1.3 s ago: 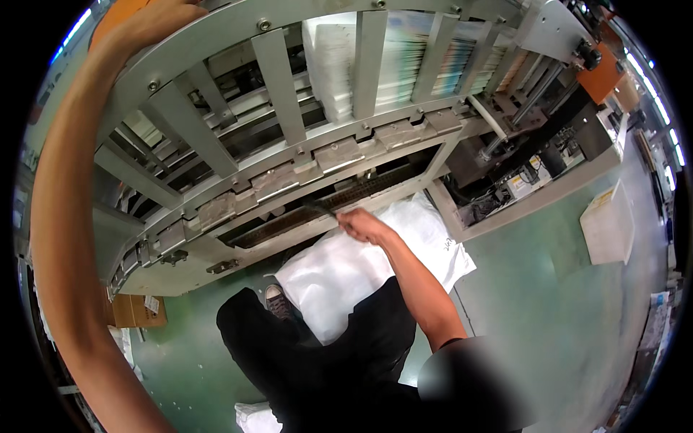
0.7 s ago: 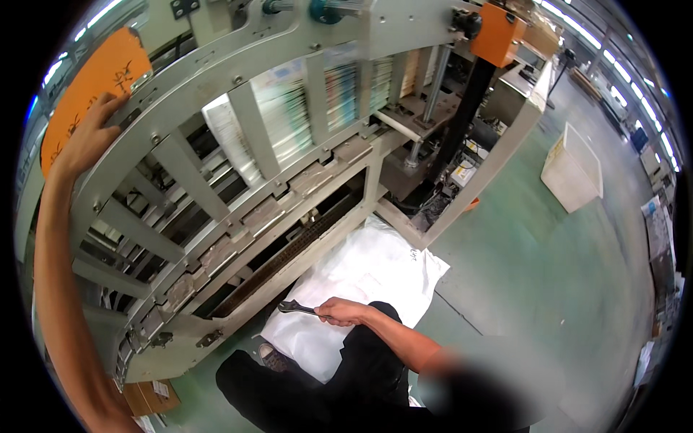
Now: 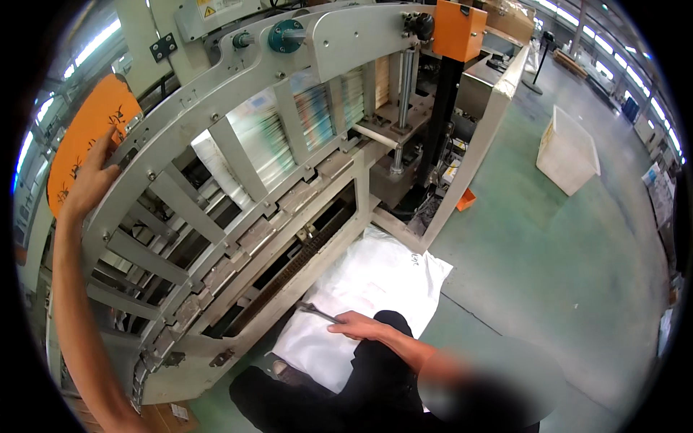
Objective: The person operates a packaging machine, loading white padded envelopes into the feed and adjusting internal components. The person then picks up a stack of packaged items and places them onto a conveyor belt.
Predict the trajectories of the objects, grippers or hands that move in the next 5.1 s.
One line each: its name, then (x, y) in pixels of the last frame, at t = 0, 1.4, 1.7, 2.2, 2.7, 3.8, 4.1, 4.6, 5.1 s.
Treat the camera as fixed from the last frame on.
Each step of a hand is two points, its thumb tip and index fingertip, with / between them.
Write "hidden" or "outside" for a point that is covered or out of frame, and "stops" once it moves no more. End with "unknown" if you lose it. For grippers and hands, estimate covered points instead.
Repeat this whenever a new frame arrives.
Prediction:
black adjustable wrench: (325, 315) hidden (644, 156) (578, 119) (501, 130) (481, 149) stops

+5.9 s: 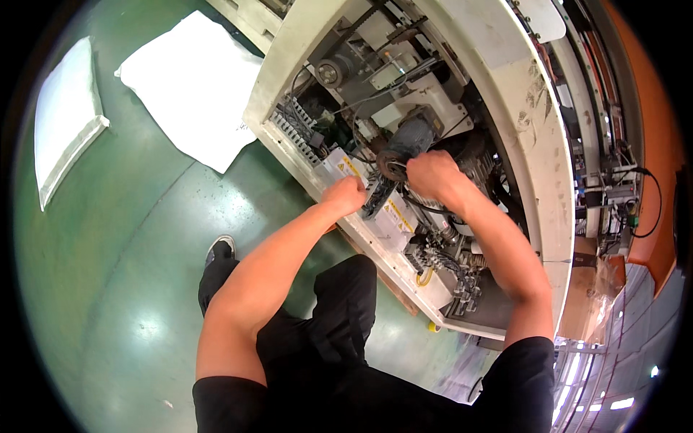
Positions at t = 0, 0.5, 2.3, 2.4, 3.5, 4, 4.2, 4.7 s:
black adjustable wrench: (407, 170) (365, 189) (348, 186) (337, 183) (337, 177) (395, 149) (434, 194) (373, 198)
left hand: (361, 192)/(359, 191) (345, 197)/(346, 217) (327, 222)/(334, 221) (306, 182)/(323, 186) (320, 202)/(328, 198) (400, 134)/(388, 99) (449, 208)/(458, 181) (375, 235)/(386, 224)
right hand: (420, 178)/(419, 179) (360, 182)/(364, 183) (342, 189)/(339, 188) (337, 179)/(333, 177) (334, 178)/(332, 181) (391, 213)/(392, 201) (449, 237)/(452, 230) (380, 208)/(385, 203)

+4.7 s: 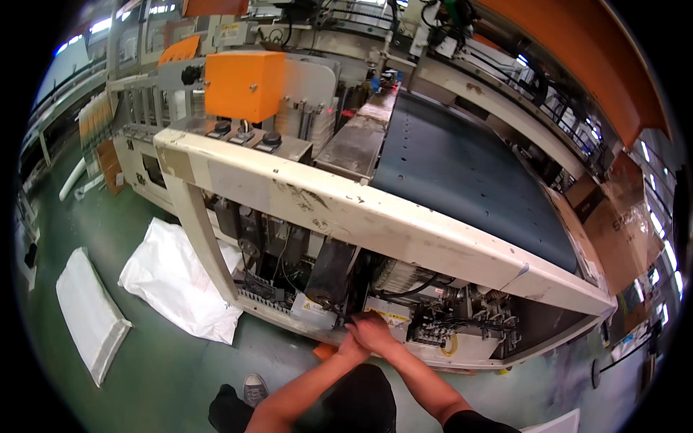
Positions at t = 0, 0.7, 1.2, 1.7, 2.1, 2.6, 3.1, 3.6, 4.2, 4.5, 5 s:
black adjustable wrench: (346, 317) (289, 296) (353, 310) (310, 311) (291, 290) (353, 303) (345, 309) (338, 309) (342, 304) (344, 311) (337, 309)
left hand: (370, 343)/(377, 329) (261, 287)/(275, 283) (387, 336)/(387, 315) (303, 332)/(311, 328) (266, 280)/(267, 276) (388, 322)/(387, 299) (370, 353)/(375, 340) (333, 388)/(329, 374) (302, 370)/(304, 356) (322, 376)/(320, 362) (324, 374)/(320, 359)
right hand: (350, 326)/(355, 318) (290, 315)/(290, 306) (366, 318)/(366, 302) (306, 314)/(304, 313) (297, 318)/(298, 303) (400, 309)/(404, 292) (347, 315)/(350, 310) (342, 316)/(348, 315) (333, 311)/(337, 310) (340, 315)/(344, 316) (340, 314)/(346, 314)

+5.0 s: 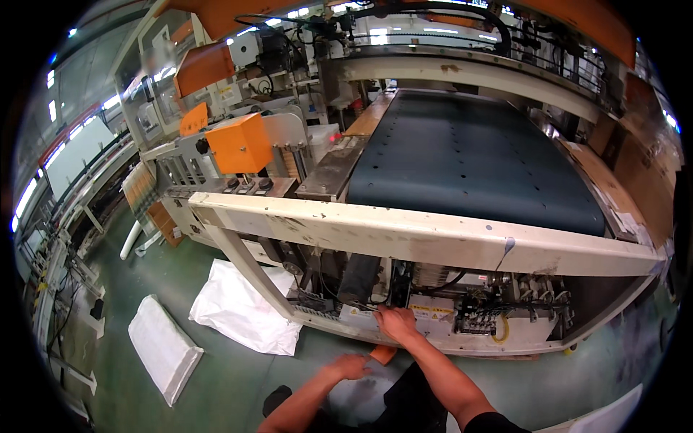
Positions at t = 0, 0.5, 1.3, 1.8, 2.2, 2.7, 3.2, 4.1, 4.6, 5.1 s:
left hand: (370, 372)/(368, 359) (374, 370)/(371, 357) (371, 369)/(369, 358) (372, 369)/(370, 358) (373, 370)/(372, 356) (373, 369)/(371, 358) (375, 369)/(373, 355) (369, 358)/(365, 345) (369, 354)/(362, 342) (361, 353)/(357, 341)
right hand: (375, 314)/(382, 313) (377, 314)/(383, 314) (376, 315)/(382, 313) (377, 315)/(384, 314) (376, 315)/(382, 314) (376, 315)/(382, 313) (377, 315)/(383, 313) (389, 311)/(396, 306) (390, 309)/(396, 306) (402, 301)/(402, 301)

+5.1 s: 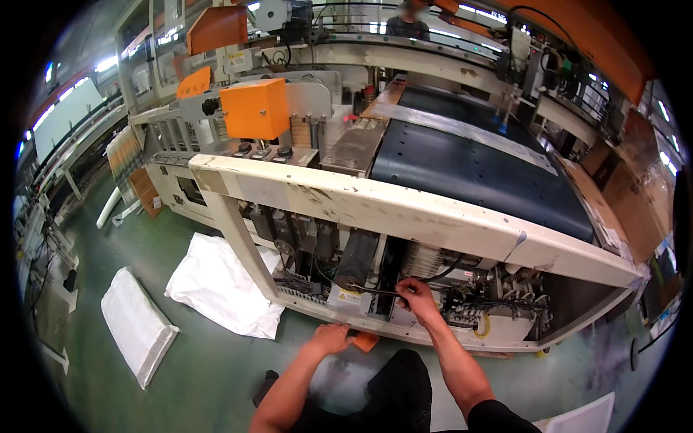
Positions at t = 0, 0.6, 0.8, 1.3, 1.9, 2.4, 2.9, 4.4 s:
black adjustable wrench: (378, 291) (364, 283) (367, 283) (370, 279) (363, 280) (363, 279) (363, 282) (363, 285)
left hand: (352, 339)/(347, 327) (387, 284)/(386, 269) (390, 285)/(389, 273) (393, 277)/(390, 268) (391, 275)/(381, 271) (386, 282)/(377, 268) (385, 288)/(382, 283) (383, 291)/(379, 287)
right hand: (399, 288)/(399, 288) (392, 267)/(392, 261) (396, 274)/(398, 264) (546, 294)/(553, 285) (562, 274)/(568, 264) (579, 225)/(573, 222) (571, 222)/(561, 235) (568, 225)/(560, 236)

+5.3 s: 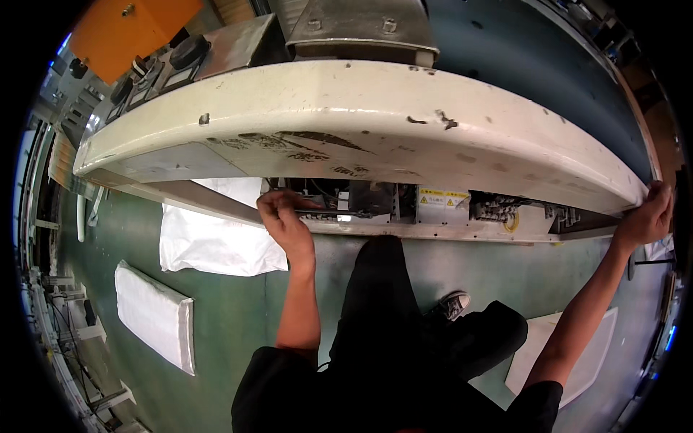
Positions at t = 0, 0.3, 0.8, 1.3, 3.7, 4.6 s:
black adjustable wrench: (322, 211) (339, 218) (410, 225) (399, 215) (406, 215) (359, 224)
left hand: (287, 201)/(294, 201) (314, 216)/(319, 212) (428, 218)/(439, 217) (412, 214)/(429, 204) (422, 219)/(427, 210) (378, 229)/(366, 223)
right hand: (664, 188)/(655, 179) (664, 181)/(656, 172) (658, 192)/(649, 185) (424, 212)/(422, 194) (444, 233)/(454, 202) (353, 243)/(350, 234)

